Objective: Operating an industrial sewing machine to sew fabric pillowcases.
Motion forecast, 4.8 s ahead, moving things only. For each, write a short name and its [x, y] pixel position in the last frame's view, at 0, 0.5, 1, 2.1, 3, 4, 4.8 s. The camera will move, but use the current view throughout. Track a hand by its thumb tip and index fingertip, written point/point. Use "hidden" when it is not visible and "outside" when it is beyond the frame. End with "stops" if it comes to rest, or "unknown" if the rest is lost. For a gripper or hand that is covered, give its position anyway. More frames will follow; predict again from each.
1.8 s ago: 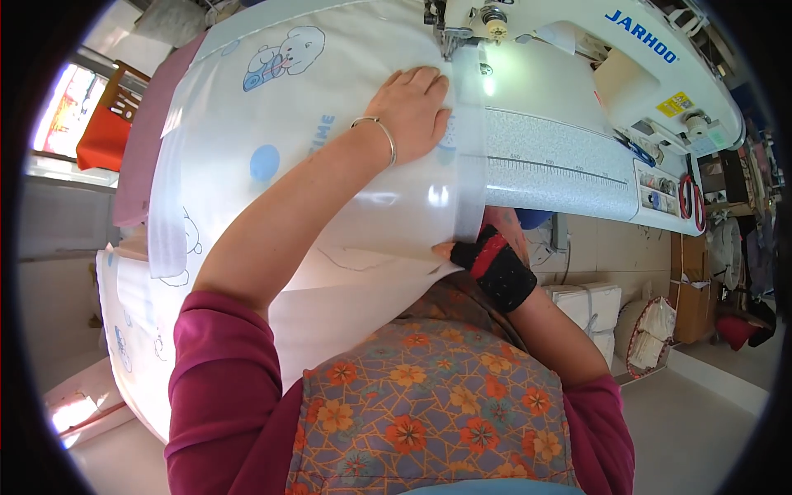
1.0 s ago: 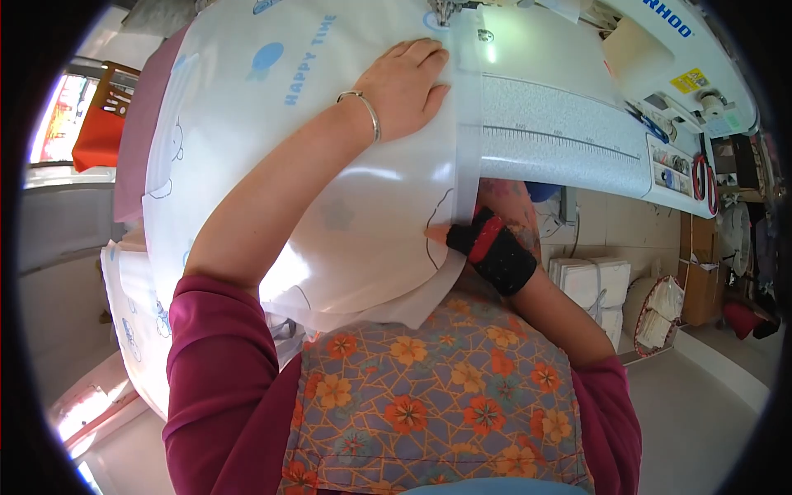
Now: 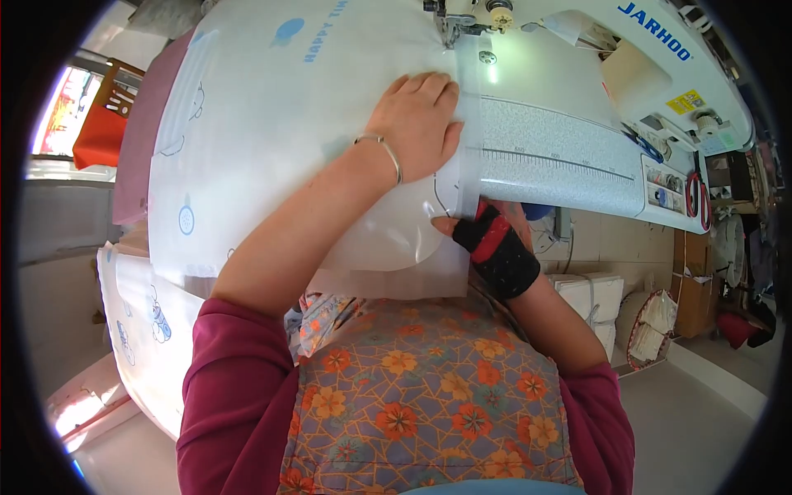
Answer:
white cartoon-printed pillowcase: [309, 99] [310, 105] [317, 97] [316, 65] [298, 58] [279, 163] [272, 148]
left hand: [454, 121]/[452, 86] [436, 144]/[430, 108] [425, 231]/[432, 173] [211, 174]/[230, 140] [229, 172]/[246, 145] [389, 271]/[412, 253] [437, 85]/[443, 61]
right hand: [433, 227]/[444, 189] [440, 217]/[446, 189] [459, 203]/[464, 179] [434, 187]/[445, 127] [436, 112]/[443, 71] [476, 178]/[482, 151] [427, 222]/[425, 201]

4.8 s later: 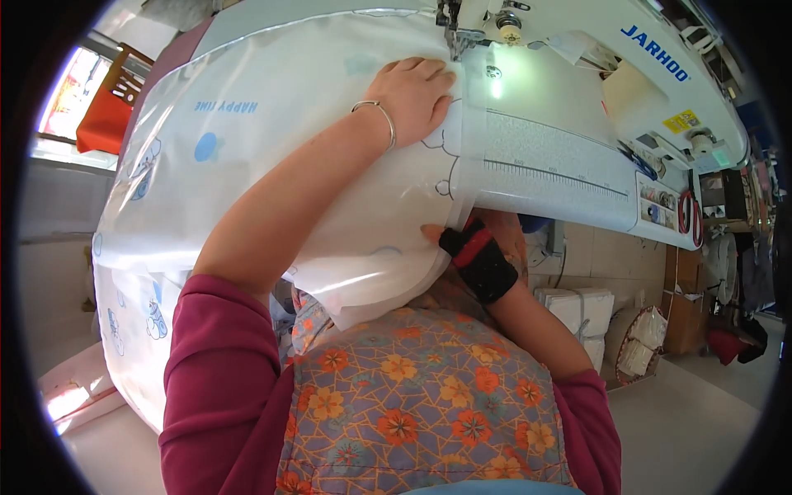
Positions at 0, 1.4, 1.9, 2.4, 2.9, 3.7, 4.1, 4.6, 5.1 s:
white cartoon-printed pillowcase: [278, 148] [301, 106] [308, 126] [310, 114] [309, 87] [307, 35] [297, 41] [272, 71] [266, 211]
left hand: [443, 98]/[450, 75] [461, 130]/[456, 89] [411, 240]/[432, 201] [385, 230]/[402, 202] [317, 192]/[334, 158] [307, 81]/[330, 59] [309, 91]/[327, 66] [316, 123]/[324, 103] [422, 89]/[416, 86]
right hand: [425, 230]/[423, 210] [437, 220]/[449, 188] [454, 225]/[450, 193] [467, 212]/[458, 201] [461, 200]/[452, 172] [437, 123]/[448, 81] [438, 120]/[449, 78] [445, 110]/[456, 80] [392, 197]/[373, 185]

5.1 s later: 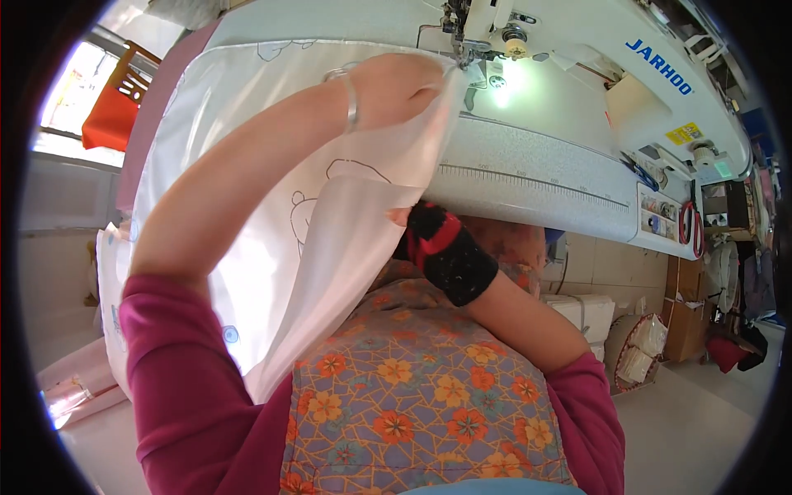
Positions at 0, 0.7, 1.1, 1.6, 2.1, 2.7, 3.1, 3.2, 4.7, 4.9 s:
white cartoon-printed pillowcase: [272, 217] [303, 226] [310, 235] [315, 236] [315, 240] [319, 230] [321, 217] [324, 213] [424, 180] [466, 185]
left hand: [427, 99]/[421, 95] [445, 104]/[455, 74] [449, 102]/[460, 74] [448, 94]/[458, 73] [447, 102]/[456, 76] [448, 113]/[457, 96] [440, 112]/[455, 97] [438, 110]/[456, 97] [443, 112]/[443, 87] [464, 128]/[460, 86]
right hand: [396, 205]/[378, 193] [389, 254]/[381, 230] [400, 257]/[394, 231] [398, 246]/[394, 225] [410, 245]/[406, 220] [416, 250]/[414, 223] [415, 254]/[410, 226] [416, 254]/[409, 230] [613, 154]/[603, 130] [606, 118]/[594, 93]

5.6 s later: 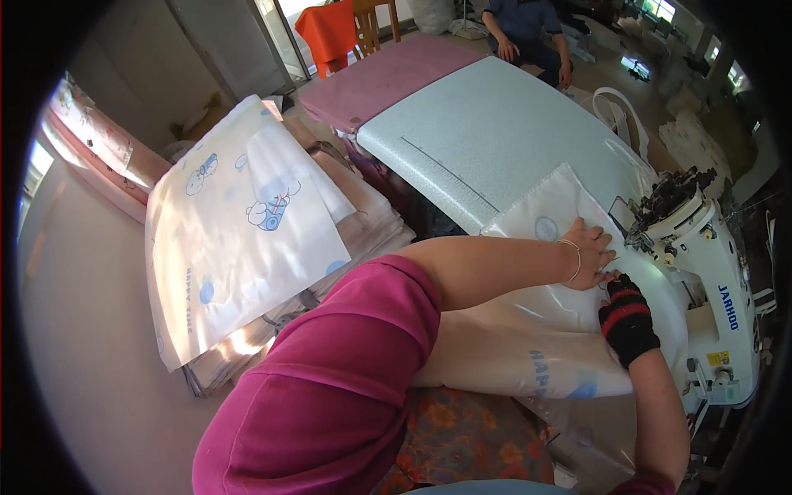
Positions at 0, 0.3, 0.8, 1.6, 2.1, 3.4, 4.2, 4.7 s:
white cartoon-printed pillowcase: [551, 334] [548, 345] [556, 341] [555, 331] [560, 315] [533, 272] [516, 236] [523, 246]
right hand: [609, 310]/[611, 282] [611, 317]/[609, 288] [615, 305]/[612, 282] [626, 290]/[621, 269] [619, 284]/[626, 275] [608, 289]/[608, 267] [616, 318]/[618, 295] [629, 375]/[646, 354]

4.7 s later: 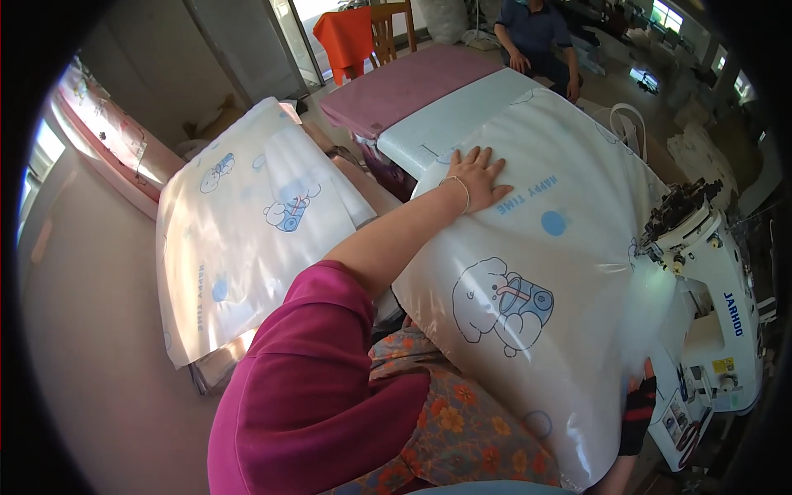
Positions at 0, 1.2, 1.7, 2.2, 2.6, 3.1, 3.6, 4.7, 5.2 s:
left hand: [508, 190]/[501, 162] [509, 187]/[503, 159] [509, 189]/[502, 159] [493, 185]/[491, 161] [406, 214]/[402, 205] [397, 157]/[398, 150] [403, 199]/[393, 183] [473, 190]/[467, 161] unknown
right hand: [635, 379]/[652, 358] [664, 307]/[669, 297] [668, 313]/[670, 302] [658, 316]/[664, 300] [659, 325]/[665, 309] [657, 336]/[665, 320] [652, 339]/[661, 321] [631, 360]/[640, 339] [624, 371]/[632, 349]

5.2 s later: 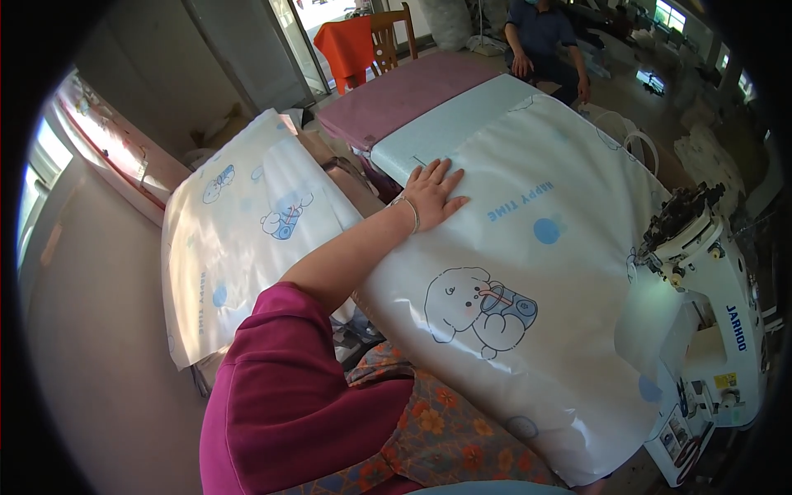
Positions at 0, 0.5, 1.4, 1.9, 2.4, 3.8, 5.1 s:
white cartoon-printed pillowcase: [520, 262] [518, 260] [519, 262] [515, 262] [505, 270] [523, 271] [542, 302]
right hand: [614, 389]/[625, 366] [591, 381]/[598, 365] [542, 350]/[539, 333] [501, 310]/[491, 296] [569, 387]/[577, 374] [622, 352]/[620, 343] [656, 320]/[659, 314]

